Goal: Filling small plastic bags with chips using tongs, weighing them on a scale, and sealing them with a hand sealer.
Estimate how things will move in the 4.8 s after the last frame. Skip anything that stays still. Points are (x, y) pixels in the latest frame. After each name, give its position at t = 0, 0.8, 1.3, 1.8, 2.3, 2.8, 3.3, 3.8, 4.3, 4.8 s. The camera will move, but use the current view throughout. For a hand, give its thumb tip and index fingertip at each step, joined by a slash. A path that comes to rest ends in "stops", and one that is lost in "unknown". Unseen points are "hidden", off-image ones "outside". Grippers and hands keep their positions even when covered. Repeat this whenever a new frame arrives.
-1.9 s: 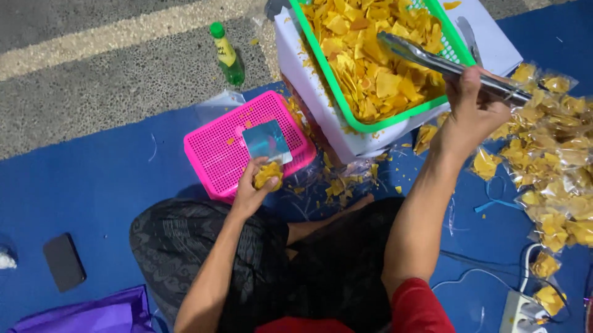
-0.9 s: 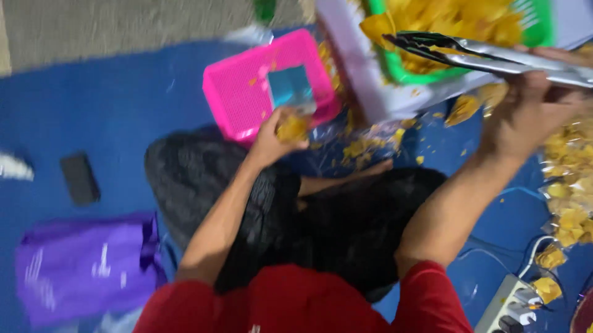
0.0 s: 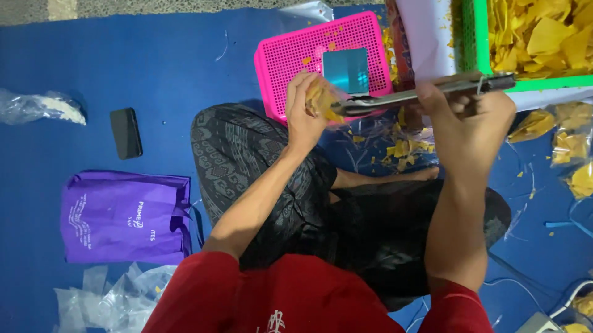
metal tongs: (422, 95) (394, 88) (404, 86) (408, 83) (401, 74) (435, 74) (505, 90) (493, 136) (409, 152) (397, 151)
small clear bag of chips: (324, 100) (316, 93) (320, 92) (323, 92) (335, 75) (341, 54) (352, 62) stops
left hand: (325, 106)/(316, 74) (332, 98)/(303, 70) (343, 111)/(300, 66) (331, 114)/(304, 66) (330, 95)/(330, 50) (334, 71)/(338, 34) (347, 77)/(348, 41) (299, 60)/(282, 37) (306, 65)/(292, 48) (314, 69)/(302, 51)
right hand: (426, 86)/(432, 90) (393, 71)/(402, 93) (407, 71)/(413, 78) (418, 66)/(417, 73) (410, 68)/(409, 76) (446, 71)/(443, 69) (504, 93)/(544, 89) (495, 156)/(516, 118) (404, 136)/(431, 129) (396, 135)/(418, 130)

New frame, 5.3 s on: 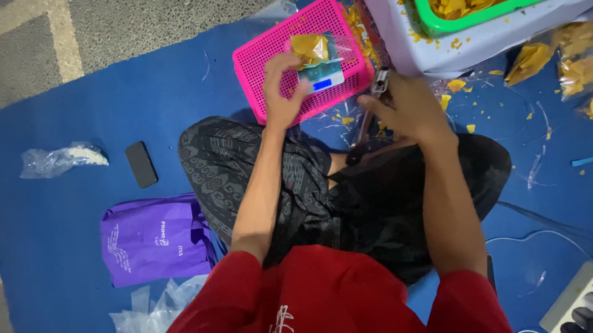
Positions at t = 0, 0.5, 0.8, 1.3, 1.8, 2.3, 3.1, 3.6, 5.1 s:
metal tongs: (369, 113) (352, 115) (354, 112) outside outside (522, 4) outside (465, 71) (324, 84)
small clear bag of chips: (313, 49) (313, 49) (313, 49) (299, 54) (290, 57) (263, 43) (274, 58) (302, 84) (310, 95)
yellow chip: hidden hidden hidden hidden hidden hidden outside (331, 54) hidden
left hand: (308, 83)/(300, 63) (349, 139)/(344, 107) (344, 137)/(339, 93) (297, 80)/(285, 40) (289, 81)/(277, 44) (264, 60)/(255, 40) (282, 74)/(268, 49) (302, 98)/(297, 68) (316, 101)/(309, 77)
right hand: (365, 102)/(384, 93) (335, 144)/(338, 108) (338, 136)/(338, 101) outside outside (463, 37)/outside outside (459, 82)/(487, 54) (310, 91)/(310, 74)

